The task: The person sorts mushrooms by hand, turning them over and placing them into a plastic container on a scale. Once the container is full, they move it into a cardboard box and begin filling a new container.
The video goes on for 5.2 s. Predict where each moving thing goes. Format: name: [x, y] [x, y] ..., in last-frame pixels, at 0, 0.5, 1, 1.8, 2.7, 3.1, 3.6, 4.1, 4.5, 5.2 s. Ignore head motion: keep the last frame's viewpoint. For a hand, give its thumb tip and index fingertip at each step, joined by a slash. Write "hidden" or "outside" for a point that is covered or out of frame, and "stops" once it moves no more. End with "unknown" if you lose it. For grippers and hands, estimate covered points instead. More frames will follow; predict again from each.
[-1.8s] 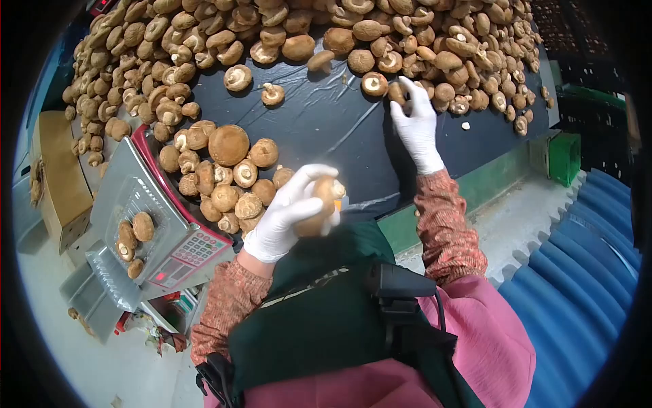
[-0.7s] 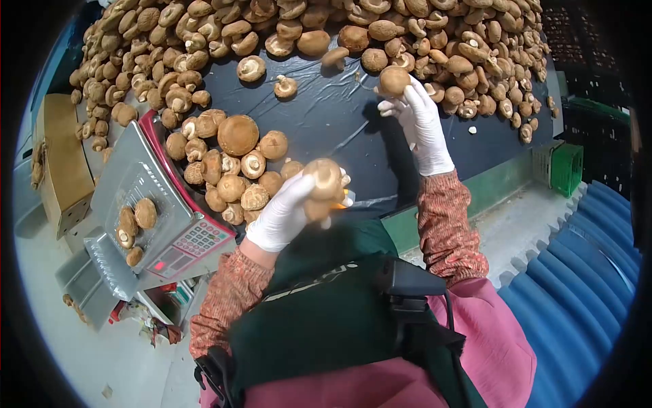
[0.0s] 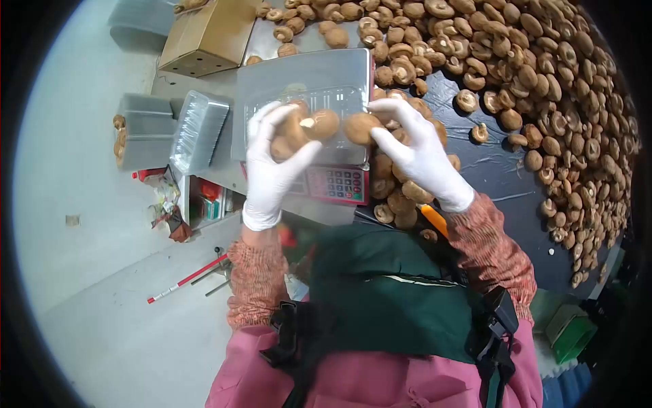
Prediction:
brown mushroom: [362, 129] [326, 98] [310, 119] [329, 98] stops
brown mushroom: hidden hidden hidden hidden [505, 168] [474, 207] [468, 201] [468, 210] [448, 209] [455, 226]
brown mushroom with cracked cap: [533, 160] [533, 160] [533, 160] [533, 160] [533, 160] [533, 159] [524, 171] [494, 188] [468, 188] hidden
left hand: [311, 145]/[294, 110] [306, 142]/[255, 102] [240, 141]/[220, 118] [261, 95]/[264, 87] [483, 178]/[478, 160] [482, 195]/[486, 198] [475, 201]/[474, 189] [476, 195]/[482, 193] [459, 197]/[462, 190] [461, 214]/[465, 207]
right hand: [375, 134]/[373, 110] [352, 101]/[349, 82] [301, 134]/[294, 109] [409, 159]/[413, 136] [501, 177]/[509, 162] [532, 169]/[538, 155] [533, 184]/[531, 167] [492, 203]/[518, 185] [466, 207]/[487, 181] [546, 245]/[562, 240]

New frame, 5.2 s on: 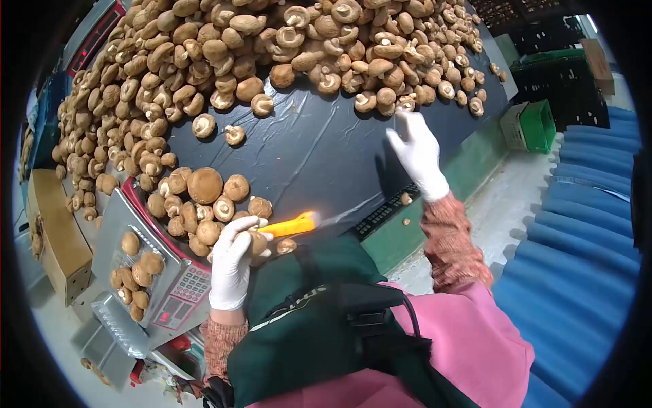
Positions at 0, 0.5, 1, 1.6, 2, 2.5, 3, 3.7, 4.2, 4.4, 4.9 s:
brown mushroom: [256, 243] [259, 239] [263, 238] [263, 247] [230, 280] [205, 321] [193, 338] [130, 281] [167, 314] [186, 327] [176, 320]
small brown mushroom: [385, 98] [319, 141] stops
brown mushroom: [365, 101] [365, 101] [324, 115] [259, 220] [210, 260] [157, 268] [122, 272] [124, 295] [126, 314] [234, 259] hidden
left hand: [245, 233]/[254, 217] [247, 229]/[257, 215] [252, 230]/[261, 216] [249, 231]/[260, 217] [218, 287]/[219, 261] [205, 337]/[189, 312] [176, 338]/[180, 331] [130, 292]/[114, 282] [160, 315]/[129, 305] [186, 323]/[160, 310] [182, 329]/[158, 315]
right hand: [389, 133]/[399, 112] [322, 157]/[324, 131] [328, 126]/[328, 105] [272, 210]/[271, 203] [229, 261]/[197, 241] [129, 273]/[109, 264] [128, 268]/[109, 264] [124, 258]/[105, 252] [144, 325]/[121, 290] [238, 274]/[221, 237] [386, 206]/[390, 188]

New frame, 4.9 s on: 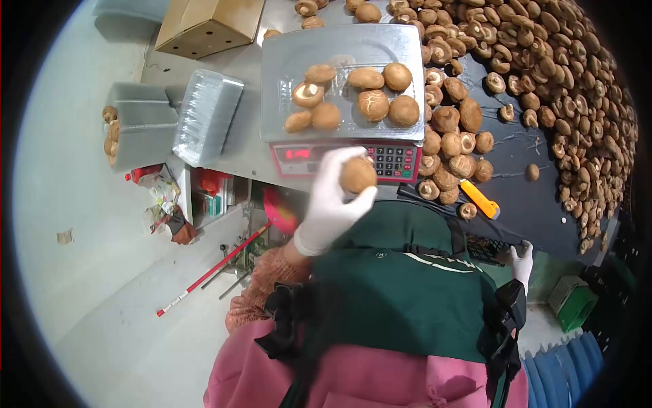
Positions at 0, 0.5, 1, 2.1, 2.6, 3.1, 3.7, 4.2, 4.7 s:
brown mushroom: [358, 174] [336, 107] stops
small brown mushroom: [530, 118] [530, 118] [530, 118] [530, 119] [550, 134] [511, 135] [470, 160] [467, 159] [391, 170]
round brown mushroom: hidden hidden hidden hidden hidden hidden [565, 80] [547, 90] [435, 95]
left hand: [373, 189]/[361, 151] [354, 113]/[323, 75] [236, 135]/[222, 121] [359, 145]/[356, 95] [466, 160]/[463, 100] [479, 159]/[474, 127] [491, 155]/[488, 145] [486, 152]/[484, 143] [387, 174]/[392, 149]
right hand: [512, 249]/[523, 241] [521, 249]/[527, 244] [541, 204]/[542, 197] [534, 126]/[546, 118] [569, 147]/[554, 118] [523, 148]/[523, 120] [572, 76]/[576, 85] [556, 107]/[578, 85] [438, 111]/[463, 80]

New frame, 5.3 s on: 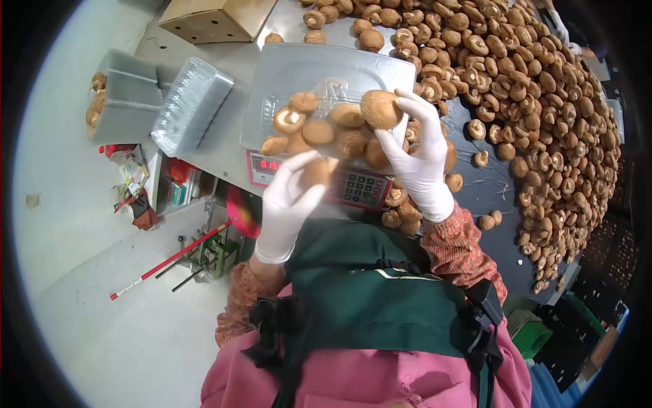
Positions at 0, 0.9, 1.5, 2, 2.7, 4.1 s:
clear plastic tray: [331, 129] [331, 129] [331, 129] [331, 129] [304, 104] outside
round brown mushroom: [381, 109] [363, 111] [358, 115] [353, 119] hidden hidden
left hand: [317, 189]/[314, 154] [275, 118]/[301, 97] [254, 125]/[270, 94] [188, 140]/[204, 148] [235, 115]/[235, 121] [195, 115]/[189, 112]
right hand: [381, 134]/[398, 102] [345, 117]/[335, 96] [335, 127]/[317, 93] [450, 144]/[443, 131] [376, 107]/[379, 105] [471, 122]/[460, 111]

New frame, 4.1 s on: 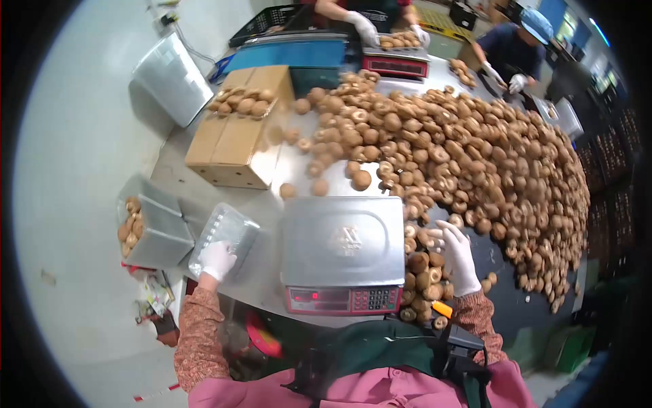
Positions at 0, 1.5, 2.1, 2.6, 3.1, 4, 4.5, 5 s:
clear plastic tray: [225, 241] [357, 248] stops
handful of brown mushrooms: hidden hidden [462, 305] [471, 301] [488, 304] [472, 299] stops
brown mushroom: hidden hidden [540, 278] [538, 264] [515, 288] hidden hidden hidden
left hand: [233, 255]/[226, 251] [426, 282]/[434, 265] [470, 282]/[473, 292] [478, 282]/[478, 287] [489, 277]/[493, 295] [475, 280]/[477, 293] stops
right hand: [445, 229]/[437, 222] [482, 290]/[495, 273] [503, 283]/[512, 268] [530, 271]/[539, 264] [507, 299]/[514, 287] [507, 282]/[520, 268] [524, 293]/[533, 293] [534, 300]/[536, 297]

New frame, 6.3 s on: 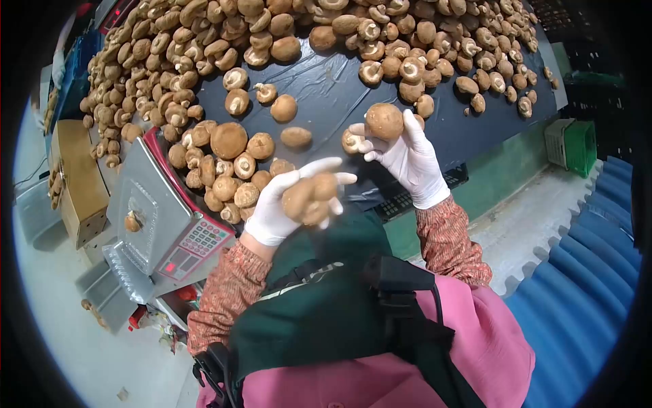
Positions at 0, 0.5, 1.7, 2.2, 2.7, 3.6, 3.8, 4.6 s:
handful of brown mushrooms: [310, 198] [329, 221] [265, 218] [254, 216] [168, 259] [131, 249] [124, 262] [129, 250]
brown mushroom: [384, 121] [344, 212] hidden hidden hidden hidden hidden hidden
brown mushroom with white stem: [354, 141] [354, 141] [296, 202] [286, 196] [179, 221] hidden hidden hidden
oval brown mushroom: [295, 137] [295, 137] [295, 137] [305, 142] [222, 202] [130, 232] hidden hidden
left hand: [294, 167]/[340, 161] [331, 203]/[351, 194] [214, 208]/[260, 191] [202, 215]/[245, 187] [142, 268]/[145, 240] [141, 258]/[113, 249] [125, 259]/[112, 252] [137, 261]/[125, 254]
right hand: [410, 109]/[369, 113] [331, 230]/[349, 197] [302, 147]/[301, 123] [302, 172]/[308, 134] [221, 241]/[212, 172] [138, 222]/[117, 218] [131, 258]/[115, 258] [140, 245]/[124, 245]

